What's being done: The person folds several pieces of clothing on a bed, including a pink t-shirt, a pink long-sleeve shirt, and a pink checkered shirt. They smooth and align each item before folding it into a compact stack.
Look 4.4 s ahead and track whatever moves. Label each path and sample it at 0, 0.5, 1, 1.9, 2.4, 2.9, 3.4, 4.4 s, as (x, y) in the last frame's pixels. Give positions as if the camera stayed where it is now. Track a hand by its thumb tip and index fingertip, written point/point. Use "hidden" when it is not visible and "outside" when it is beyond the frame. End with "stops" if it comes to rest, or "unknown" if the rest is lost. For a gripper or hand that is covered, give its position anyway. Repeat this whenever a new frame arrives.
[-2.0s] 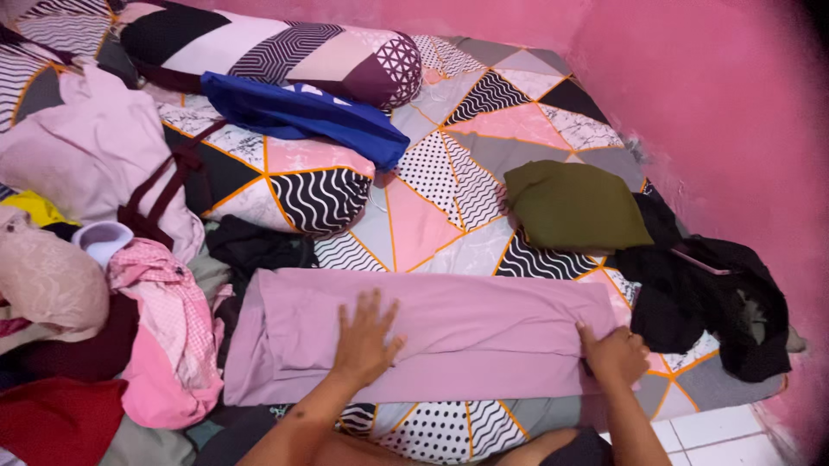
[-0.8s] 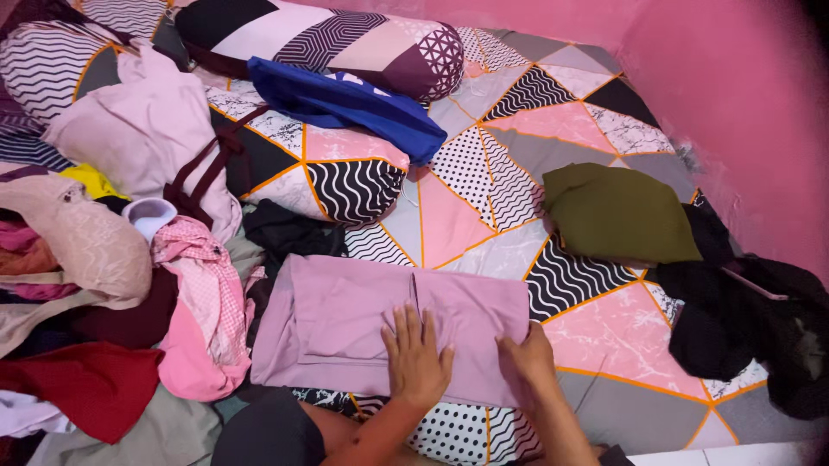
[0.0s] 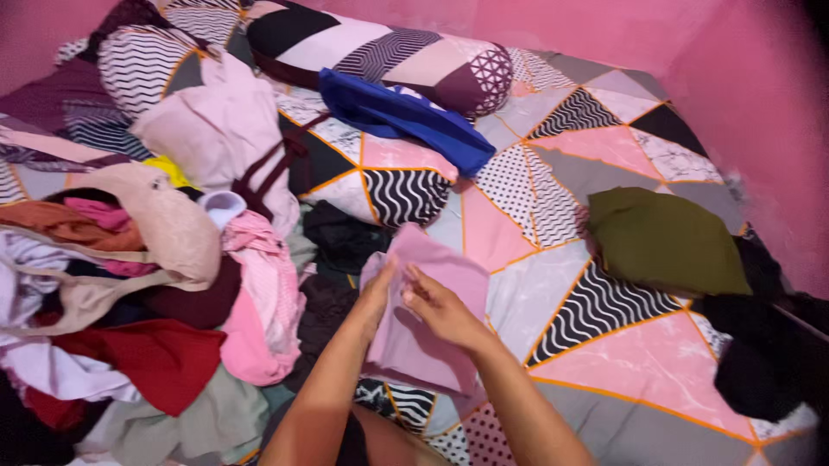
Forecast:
mauve pink t-shirt with small blue logo: (427, 311) (388, 302) (402, 320) (490, 325) (527, 326) (711, 222) (683, 203) (638, 241)
left hand: (392, 270)/(412, 281) (366, 300)/(354, 298) (400, 319)/(372, 291) (421, 325)/(422, 323) (438, 313)/(436, 313) (616, 239)/(592, 209) (623, 245)/(615, 212) (312, 323)/(293, 284)
right hand: (410, 298)/(412, 272) (421, 307)/(441, 275) (437, 324)/(464, 309) (466, 351)/(469, 315) (502, 339)/(499, 333) (690, 260)/(702, 234) (634, 227)/(644, 209) (425, 343)/(428, 316)

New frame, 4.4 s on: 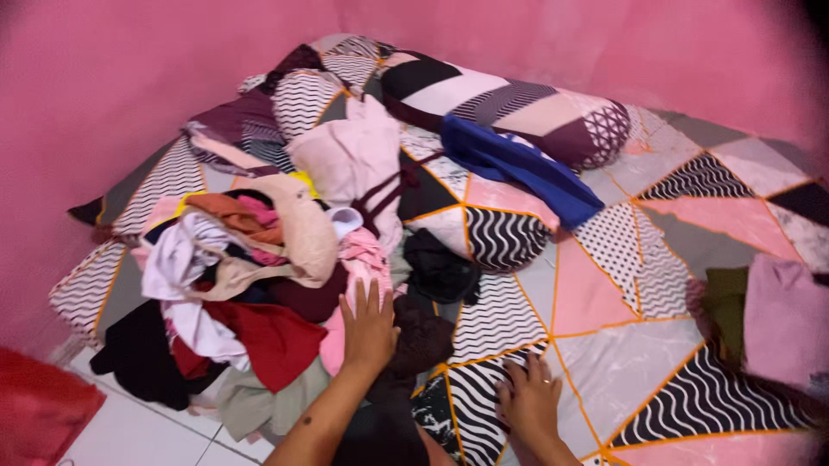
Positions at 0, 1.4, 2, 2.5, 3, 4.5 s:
pale pink shirt with orange print: (369, 162) (390, 179) (532, 170) (379, 150) (536, 219) (662, 347)
light pink plain garment: (330, 153) (354, 148) (370, 143) (242, 93) (336, 251) (336, 251)
left hand: (399, 329)/(391, 289) (371, 163)/(371, 166) (251, 17)/(256, 21) outside (571, 238)/(533, 65) (496, 157)/(499, 165)
right hand: (500, 384)/(508, 358) (419, 164)/(414, 165) (624, 4)/(624, 14) (413, 41)/(410, 12) (596, 163)/(575, 138) outside

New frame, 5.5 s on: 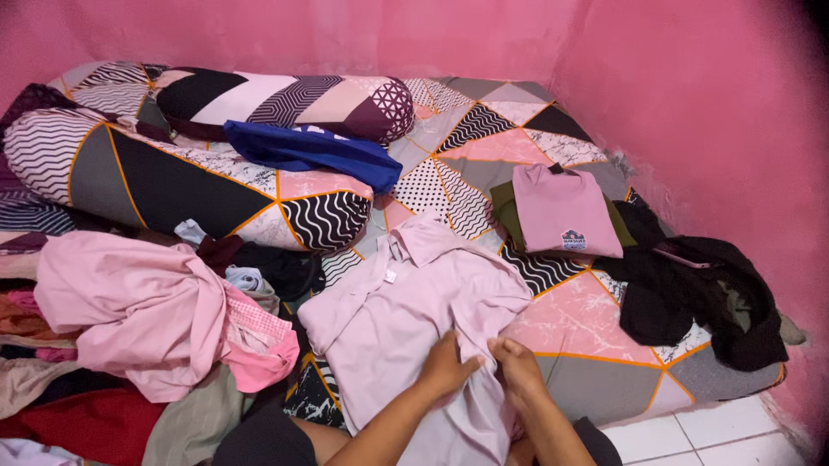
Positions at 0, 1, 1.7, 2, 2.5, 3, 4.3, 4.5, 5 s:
pale pink shirt with orange print: (421, 324) (438, 336) (434, 374) (446, 331) (426, 352) (424, 355) (425, 335) (415, 335) (456, 308)
left hand: (480, 359)/(461, 336) (437, 386)/(440, 357) (433, 363)/(411, 330) (378, 330)/(358, 269) (416, 373)/(424, 366) (417, 360)/(406, 331) (387, 378)/(382, 362) (402, 350)/(392, 339) (335, 280)/(332, 280)
right hand: (492, 342)/(488, 348) (457, 289)/(448, 288) (484, 363)/(472, 368) (589, 292)/(573, 286) (491, 337)/(494, 330) (465, 340)/(474, 316) (516, 302)/(520, 291) (483, 338)/(490, 307) (636, 251)/(628, 254)

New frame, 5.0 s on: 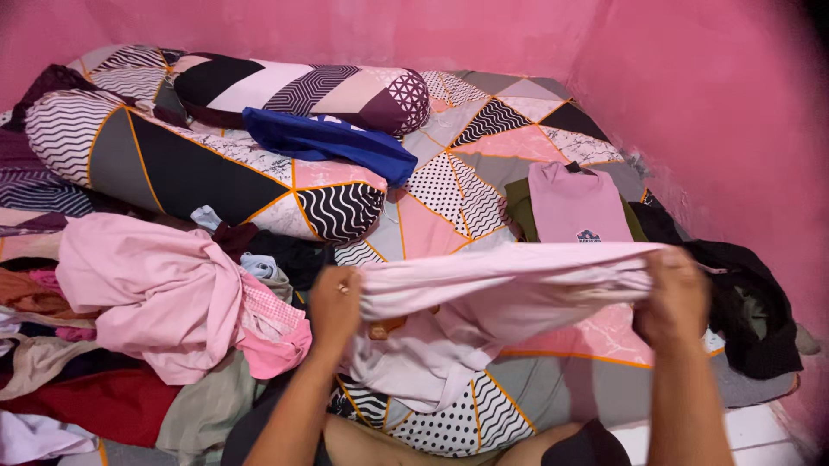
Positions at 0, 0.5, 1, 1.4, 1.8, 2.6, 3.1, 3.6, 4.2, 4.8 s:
pale pink shirt with orange print: (473, 304) (438, 347) (435, 346) (435, 349) (462, 335) (469, 322) (484, 327) (478, 335) (478, 335) (472, 339)
left hand: (353, 271)/(350, 271) (460, 328)/(463, 323) (439, 299)/(454, 284) (454, 308)/(468, 300) (433, 325)/(428, 308) (331, 272)/(334, 276) (351, 283)/(349, 286) (379, 311)/(378, 312) (365, 298)/(365, 298) (405, 360)/(395, 350)
right hand: (658, 256)/(650, 258) (490, 318)/(484, 302) (468, 329)/(464, 332) (455, 356)/(444, 344) (555, 300)/(551, 311) (628, 298)/(629, 298) (424, 327)/(450, 290) (419, 363)/(423, 359) (439, 386)/(439, 384) (425, 338)/(433, 321)

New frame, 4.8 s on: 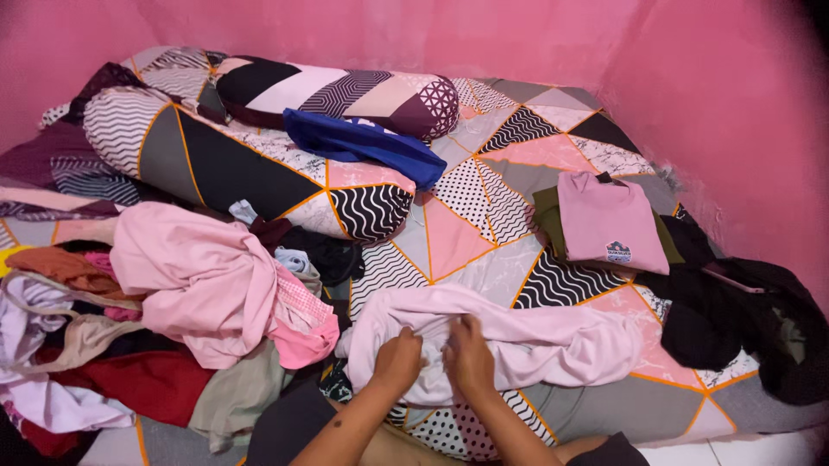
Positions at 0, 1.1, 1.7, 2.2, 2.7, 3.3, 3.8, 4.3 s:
left hand: (423, 361)/(415, 350) (436, 300)/(416, 301) (443, 330)/(442, 325) (426, 305)/(421, 311) (423, 309)/(422, 314) (446, 362)/(440, 354) (437, 323)/(431, 323) (423, 312)/(422, 326)
right hand: (446, 340)/(454, 323) (479, 316)/(475, 317) (475, 313)/(473, 315) (488, 313)/(475, 317) (458, 332)/(461, 320) (499, 295)/(491, 302) (458, 336)/(463, 318) (460, 336)/(456, 333)

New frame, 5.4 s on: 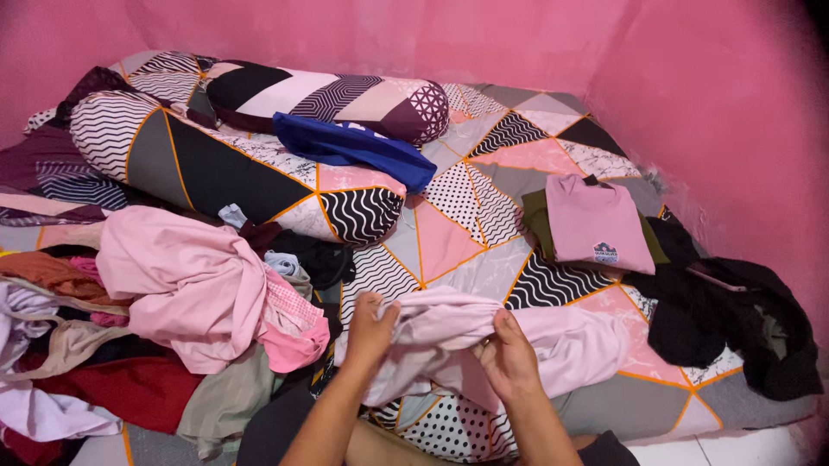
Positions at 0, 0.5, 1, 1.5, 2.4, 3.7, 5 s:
pale pink shirt with orange print: (473, 347) (441, 333) (439, 337) (449, 349) (449, 346) (468, 210) (480, 294)
left hand: (393, 298)/(390, 296) (316, 278)/(321, 273) (377, 313)/(371, 279) (370, 376)/(362, 371) (397, 304)/(392, 305) (319, 102)/(323, 87) (375, 332)/(360, 341)
right hand: (501, 311)/(486, 306) (494, 329)/(489, 319) (523, 336)/(523, 327) (556, 378)/(561, 372) (505, 304)/(510, 304) (645, 176)/(638, 182) (533, 342)/(536, 326)

